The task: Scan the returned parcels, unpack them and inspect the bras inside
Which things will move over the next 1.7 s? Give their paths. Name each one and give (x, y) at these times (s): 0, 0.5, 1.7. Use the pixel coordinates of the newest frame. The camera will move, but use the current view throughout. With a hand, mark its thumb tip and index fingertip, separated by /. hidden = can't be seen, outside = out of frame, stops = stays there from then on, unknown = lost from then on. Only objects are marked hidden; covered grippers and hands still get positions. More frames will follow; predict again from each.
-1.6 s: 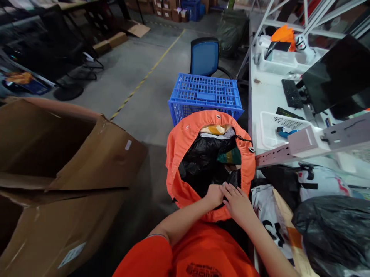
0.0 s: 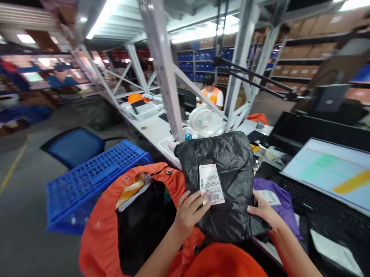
large black parcel: (223, 185) (263, 215) (286, 192)
small black parcel with white label: hidden outside (330, 251)
left hand: (200, 209)/(209, 203) (244, 221)/(239, 204) (282, 194)/(272, 178)
right hand: (247, 207)/(239, 187) (286, 264)/(283, 241) (345, 260)/(346, 261)

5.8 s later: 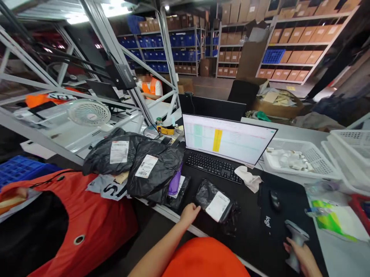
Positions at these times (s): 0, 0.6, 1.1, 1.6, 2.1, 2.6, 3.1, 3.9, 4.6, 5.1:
large black parcel: (153, 171) (153, 171) (153, 171) (153, 171) (153, 171) (163, 170) (160, 173) (96, 146) (92, 148) (92, 148)
small black parcel with white label: (214, 202) (197, 210) (186, 216) (168, 215) stops
flat glossy black parcel: (179, 192) (179, 192) (179, 192) (176, 189) (183, 200) (146, 199) stops
purple parcel: (176, 181) (176, 181) (176, 181) (176, 181) (176, 181) (176, 181) (176, 181) (176, 181) (172, 174) (171, 185)
grey barcode scanner: hidden (238, 218) (243, 223) (230, 219) (216, 216) (201, 213) (213, 215) (216, 214) (206, 202) (191, 187)
left hand: (196, 198)/(193, 195) (206, 207)/(201, 204) (204, 216)/(202, 219) (177, 204)/(180, 198) (203, 220)/(202, 223) (162, 201)/(170, 187) (152, 184)/(157, 185) (90, 158)/(90, 158) (172, 180)/(167, 178) (167, 189)/(165, 187)

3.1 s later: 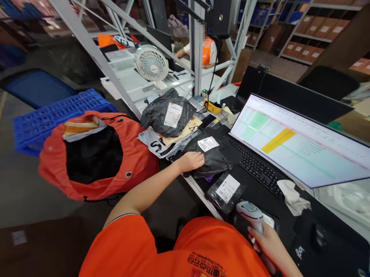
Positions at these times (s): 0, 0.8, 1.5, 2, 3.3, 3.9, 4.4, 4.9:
large black parcel: (211, 152) (156, 100) (152, 103) stops
purple parcel: (209, 178) (209, 178) (214, 156) (211, 165) (219, 179) (216, 184) stops
medium black parcel: hidden (191, 155) (191, 155) (191, 155) (191, 155) (190, 152) (195, 163) (190, 162)
grey barcode scanner: (252, 216) (257, 218) (255, 204) (239, 179) (239, 183) (230, 181) (219, 174) (202, 165)
left hand: (200, 159)/(203, 161) (151, 111)/(151, 110) (210, 160)/(205, 156) (204, 167)/(201, 164) (213, 188)/(207, 174) (194, 172)/(193, 162) (194, 178)/(199, 178) (191, 181)/(198, 171)
right hand: (248, 226)/(246, 219) (252, 229)/(252, 227) (249, 213)/(248, 212) (236, 188)/(237, 188) (238, 193)/(238, 193) (228, 192)/(231, 191) (217, 185)/(219, 183) (197, 168)/(200, 168)

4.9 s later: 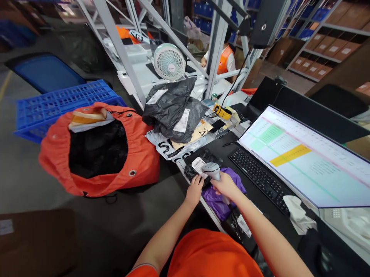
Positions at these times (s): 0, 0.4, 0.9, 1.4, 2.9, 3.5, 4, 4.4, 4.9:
small black parcel with white label: (303, 252) (303, 252) (303, 252) (303, 252) outside outside outside outside outside
purple parcel: (223, 196) (223, 196) (223, 196) (228, 189) (225, 188) stops
medium black parcel: (199, 167) (201, 166) (198, 159) stops
grey barcode scanner: (213, 172) (235, 195) (298, 263) outside hidden hidden outside stops
black utility knife: hidden hidden hidden hidden hidden hidden (319, 246) (338, 258) outside
black computer mouse: (328, 262) (328, 262) (328, 262) (328, 262) (320, 252) stops
left hand: (197, 186)/(205, 177) (196, 181)/(201, 175) (195, 170)/(197, 166) (223, 199)/(224, 189) (267, 266)/(274, 261) (267, 272)/(276, 263) (264, 265)/(268, 264) (282, 263)/(277, 261) (286, 256)/(278, 244)
right hand: (209, 176)/(211, 175) (231, 203)/(231, 201) unknown

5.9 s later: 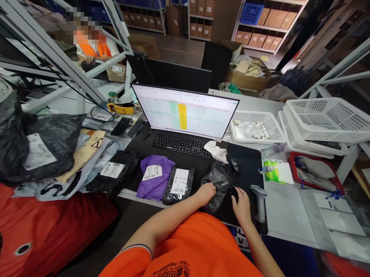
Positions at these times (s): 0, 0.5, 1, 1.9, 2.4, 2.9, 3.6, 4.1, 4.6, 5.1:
small black parcel with white label: (217, 187) (214, 190) (209, 187) (206, 179) (213, 188) (213, 194) (214, 194) (210, 194) (212, 193) (214, 195)
black utility knife: (234, 192) (220, 173) (215, 176) (239, 186) (244, 197) (211, 189) (233, 184) (218, 186) (224, 188) (235, 202)
pale blue packaged bra: hidden hidden (217, 187) (210, 177) (217, 196) (211, 206) (217, 197) (212, 197) stops
left hand: (215, 194)/(213, 196) (217, 198)/(216, 192) (224, 206)/(213, 198) (213, 183)/(207, 185) (214, 201)/(212, 198) (205, 200)/(206, 196) (207, 194)/(207, 196) (205, 195)/(204, 195) (208, 193)/(207, 190) (207, 196)/(205, 192)
right hand: (233, 195)/(233, 187) (222, 181)/(217, 174) (222, 180)/(214, 175) (237, 185)/(239, 181) (244, 201)/(244, 198) (212, 196)/(213, 186) (225, 194)/(227, 186) (223, 189)/(217, 183) (233, 197)/(229, 190) (233, 203)/(235, 198)

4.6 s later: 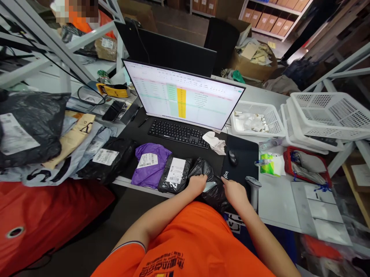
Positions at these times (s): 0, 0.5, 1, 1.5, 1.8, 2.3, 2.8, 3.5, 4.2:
small black parcel with white label: (209, 183) (211, 185) (212, 186) (207, 186) (208, 186) (217, 179) (213, 178) (220, 189) (211, 185)
black utility knife: (221, 179) (231, 193) (242, 178) (241, 178) (241, 178) hidden hidden hidden hidden
pale blue packaged bra: (210, 186) (208, 188) hidden hidden hidden (218, 180) (211, 178) (221, 182) (211, 178)
left hand: (205, 183)/(203, 180) (203, 185)/(202, 182) (211, 181)/(211, 181) (208, 187)/(206, 189) (208, 191)/(207, 193) (196, 194)/(195, 196) (202, 169)/(202, 160) (202, 183)/(204, 185) (204, 190)/(196, 189)
right hand: (230, 188)/(226, 181) (229, 194)/(231, 189) (249, 185)/(244, 182) (212, 181)/(213, 173) (215, 181)/(211, 173) (239, 169)/(231, 165) (226, 170)/(222, 168) (228, 159)/(223, 160) (216, 175)/(214, 169)

